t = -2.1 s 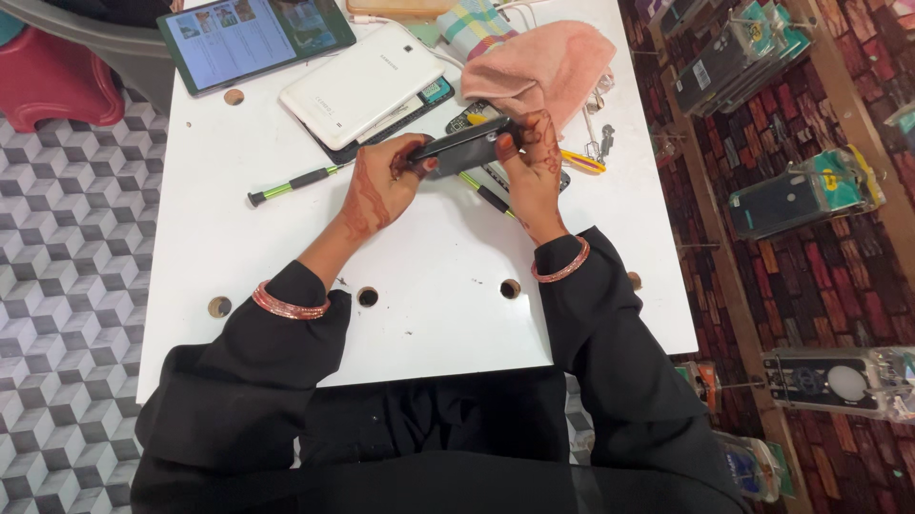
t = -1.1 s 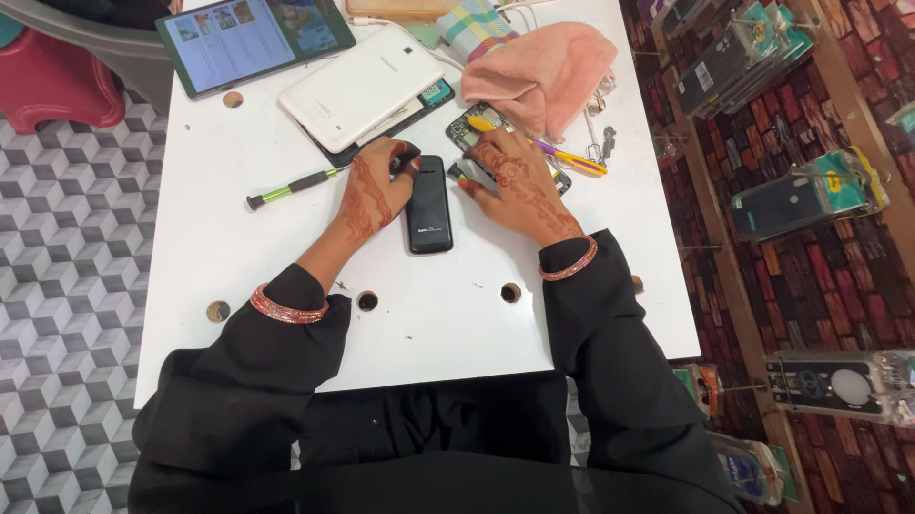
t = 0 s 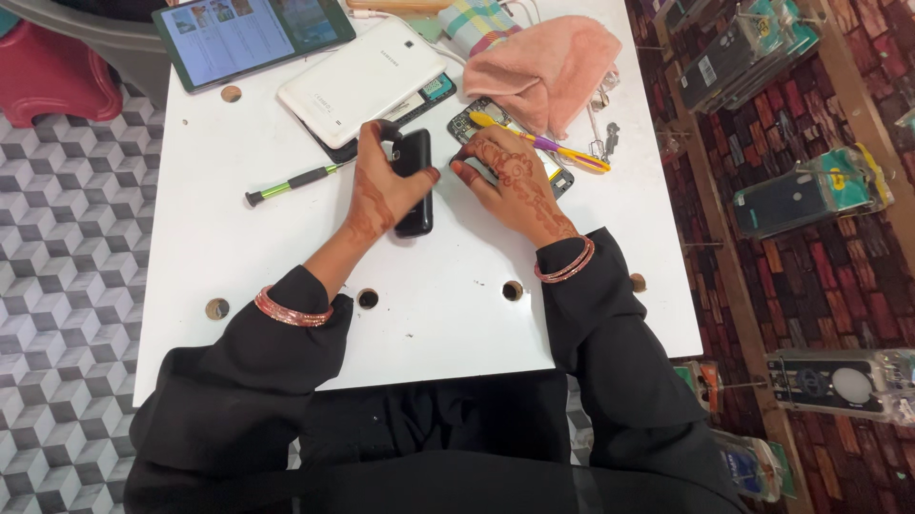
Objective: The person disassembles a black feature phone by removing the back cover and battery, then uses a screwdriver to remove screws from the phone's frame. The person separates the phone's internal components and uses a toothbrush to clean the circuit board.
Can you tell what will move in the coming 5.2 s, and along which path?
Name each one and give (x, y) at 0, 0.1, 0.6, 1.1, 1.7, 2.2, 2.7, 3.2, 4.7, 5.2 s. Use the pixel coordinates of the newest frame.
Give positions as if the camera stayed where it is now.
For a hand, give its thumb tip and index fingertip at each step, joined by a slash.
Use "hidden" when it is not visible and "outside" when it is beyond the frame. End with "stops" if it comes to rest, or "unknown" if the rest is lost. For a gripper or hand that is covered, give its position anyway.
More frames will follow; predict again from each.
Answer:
black feature phone: (413, 183) (411, 175) (411, 167) (416, 175) (411, 166) (431, 154) (426, 153) (426, 148) stops
left hand: (434, 172)/(391, 132) (420, 159)/(391, 125) (395, 147)/(382, 132) (387, 150)/(383, 135) (370, 114)/(403, 109) (440, 158)/(426, 116) (435, 154)/(429, 131) (439, 162)/(413, 120) (429, 149)/(408, 94) (436, 159)/(399, 87)
right hand: (457, 171)/(465, 159) (452, 175)/(457, 167) (435, 215)/(453, 182) (444, 213)/(456, 202) (426, 218)/(440, 132) (431, 206)/(438, 170) (440, 183)/(433, 174) (446, 180)/(435, 167) (460, 198)/(453, 132) (474, 163)/(459, 147)

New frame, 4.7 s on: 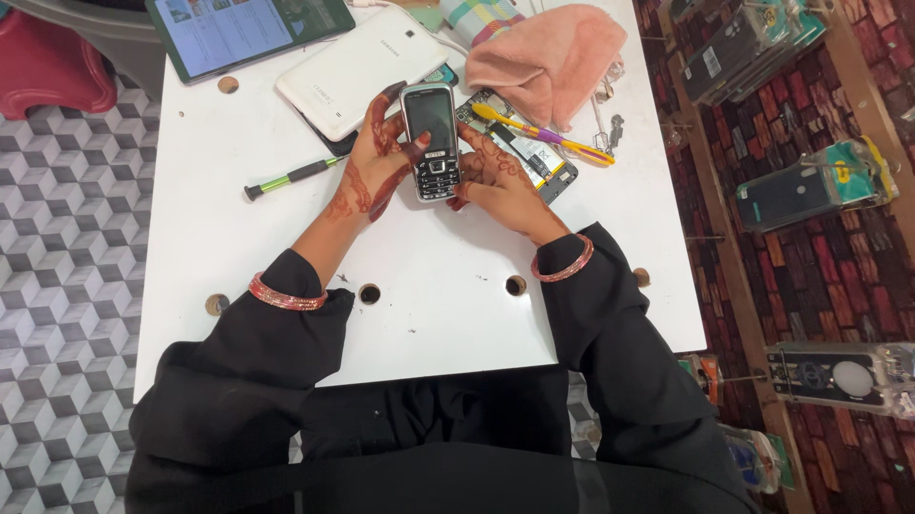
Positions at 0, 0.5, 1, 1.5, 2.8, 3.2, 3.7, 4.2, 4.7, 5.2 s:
black feature phone: (432, 143) (433, 139) (435, 137) (414, 146) (416, 157) (423, 163) (432, 177) (444, 190) (454, 174) (454, 173)
left hand: (429, 141)/(408, 85) (437, 151)/(400, 77) (429, 152)/(405, 72) (408, 129)/(403, 76) (420, 125)/(410, 95) (427, 125)/(410, 111) (444, 146)/(436, 111) (442, 247)/(442, 142) (461, 229)/(456, 136) (454, 209)/(453, 129)
right hand: (461, 192)/(453, 123) (475, 156)/(460, 140) (479, 163)/(460, 140) (465, 185)/(460, 144) (447, 192)/(446, 166) (455, 167)/(444, 168) (450, 177)/(458, 146) (462, 168)/(468, 141) (459, 180)/(456, 133) (471, 201)/(458, 128)

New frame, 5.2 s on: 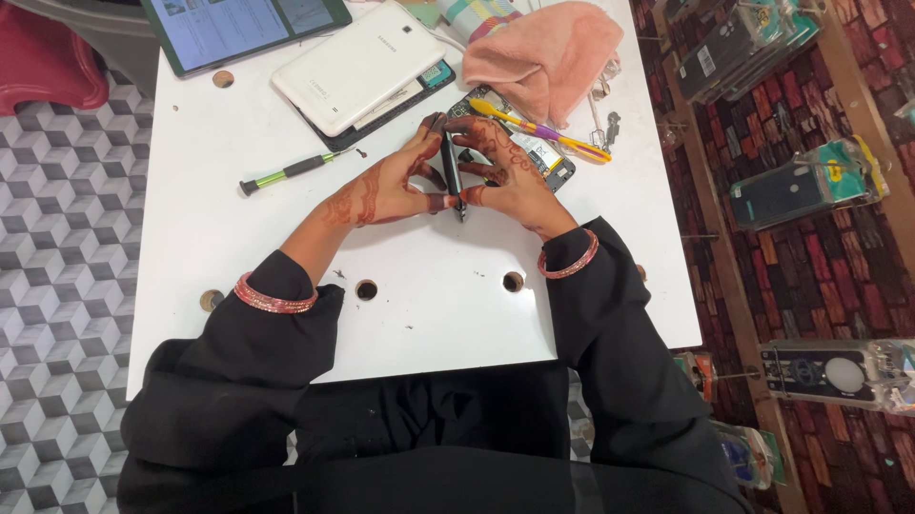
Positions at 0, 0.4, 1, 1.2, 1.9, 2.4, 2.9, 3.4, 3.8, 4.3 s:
left hand: (452, 206)/(451, 125) (453, 195)/(437, 107) (454, 198)/(419, 107) (454, 199)/(425, 115) (459, 208)/(436, 122) (458, 208)/(433, 131) (442, 209)/(436, 122) (441, 203)/(428, 120) (441, 203)/(433, 120) (444, 198)/(441, 128)
right hand: (469, 199)/(456, 125) (470, 198)/(462, 109) (464, 212)/(466, 112) (456, 217)/(452, 116) (456, 217)/(431, 134) (445, 213)/(435, 117) (462, 215)/(448, 115) (461, 219)/(450, 117) (456, 221)/(446, 120) (449, 225)/(435, 121)

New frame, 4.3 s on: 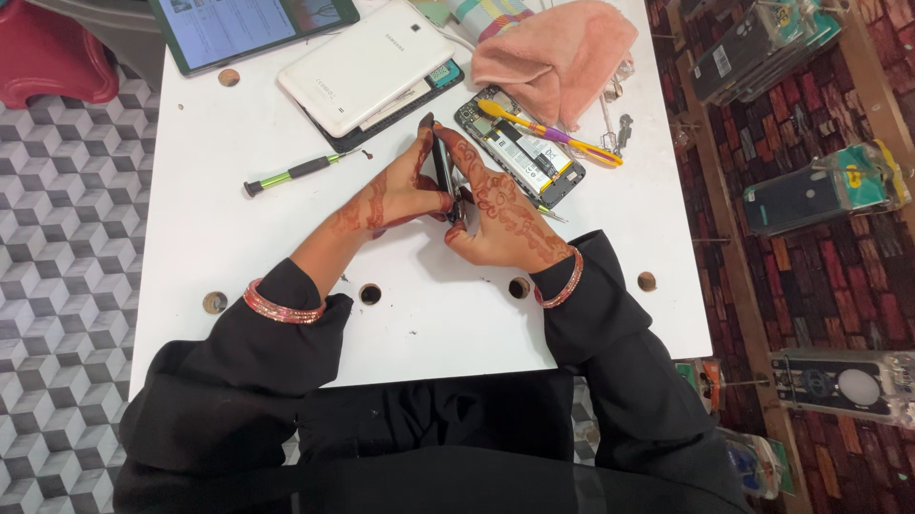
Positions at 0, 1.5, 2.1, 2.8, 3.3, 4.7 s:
black feature phone: (446, 171) (440, 171) (436, 174) (429, 184) (425, 186) (442, 231)
left hand: (450, 201)/(448, 130) (439, 181)/(429, 117) (420, 156)/(432, 137) (415, 143)/(406, 138) (400, 139)/(404, 139) (426, 162)/(407, 153)
right hand: (453, 229)/(441, 124) (456, 223)/(443, 133) (455, 228)/(438, 136) (449, 235)/(419, 191) (457, 239)/(421, 197) (451, 185)/(445, 158)

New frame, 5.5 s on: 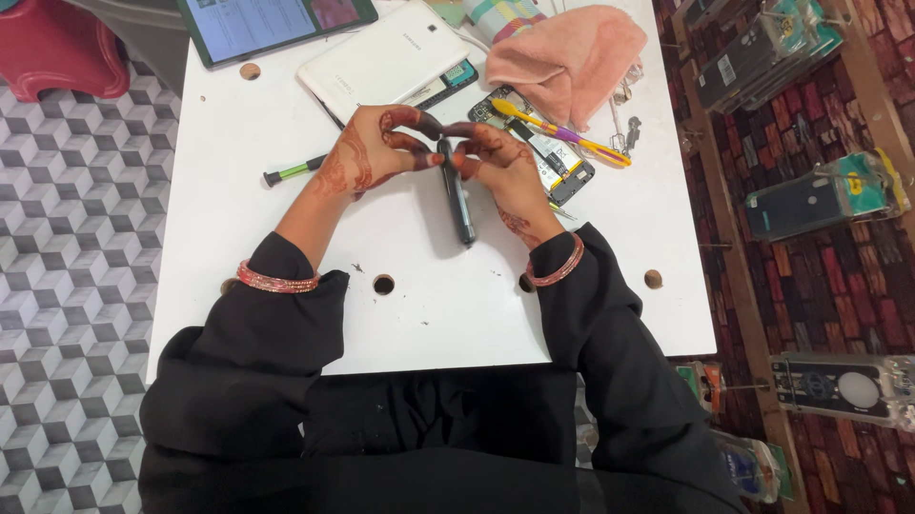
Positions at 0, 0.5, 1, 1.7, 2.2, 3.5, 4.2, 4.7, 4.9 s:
black feature phone: (456, 191) (439, 202) (446, 202) (461, 204) (470, 204) (465, 205) stops
left hand: (433, 161)/(436, 132) (433, 164)/(435, 149) (424, 150)/(429, 144) (436, 148)/(437, 153) (441, 163)/(441, 155) (448, 164)/(440, 160) (453, 160)/(442, 162) (450, 164)/(444, 157) (445, 157)/(448, 161)
right hand: (457, 164)/(447, 132) (461, 176)/(451, 147) (473, 165)/(462, 140) (462, 169)/(460, 141) (457, 167)/(456, 147) (458, 161)/(454, 155) (468, 164)/(455, 156) (471, 168)/(461, 148) (469, 171)/(459, 150)

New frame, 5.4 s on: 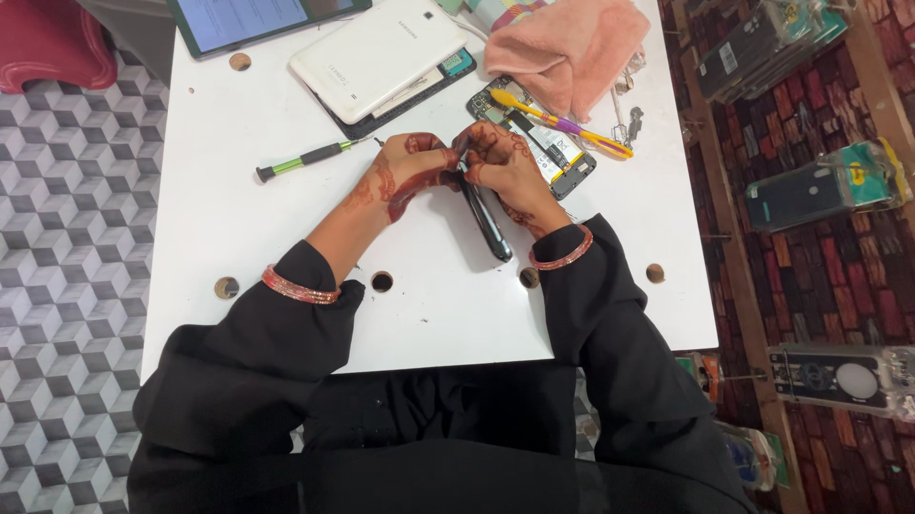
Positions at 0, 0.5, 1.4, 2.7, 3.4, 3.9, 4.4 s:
right hand: (469, 177)/(461, 153) (476, 177)/(460, 150) (456, 179)/(451, 158) (471, 185)/(451, 160) (475, 182)/(454, 164) (473, 182)/(470, 166) (473, 183)/(466, 171)

